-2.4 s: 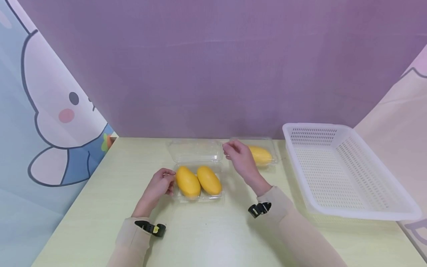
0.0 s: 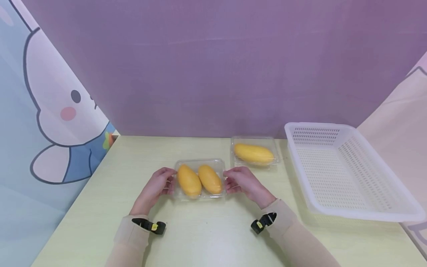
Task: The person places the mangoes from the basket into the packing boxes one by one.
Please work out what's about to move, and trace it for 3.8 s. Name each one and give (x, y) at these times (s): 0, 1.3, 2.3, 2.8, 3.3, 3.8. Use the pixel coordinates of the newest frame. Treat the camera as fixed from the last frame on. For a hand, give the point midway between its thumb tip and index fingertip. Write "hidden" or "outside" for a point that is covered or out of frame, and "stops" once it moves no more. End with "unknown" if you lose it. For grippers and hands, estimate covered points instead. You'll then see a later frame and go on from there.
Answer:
clear plastic clamshell box with two mangoes: (200, 179) (201, 180) (201, 177) (199, 172) (200, 167) (201, 168)
right hand: (222, 176) (225, 191) (222, 194) (219, 186) stops

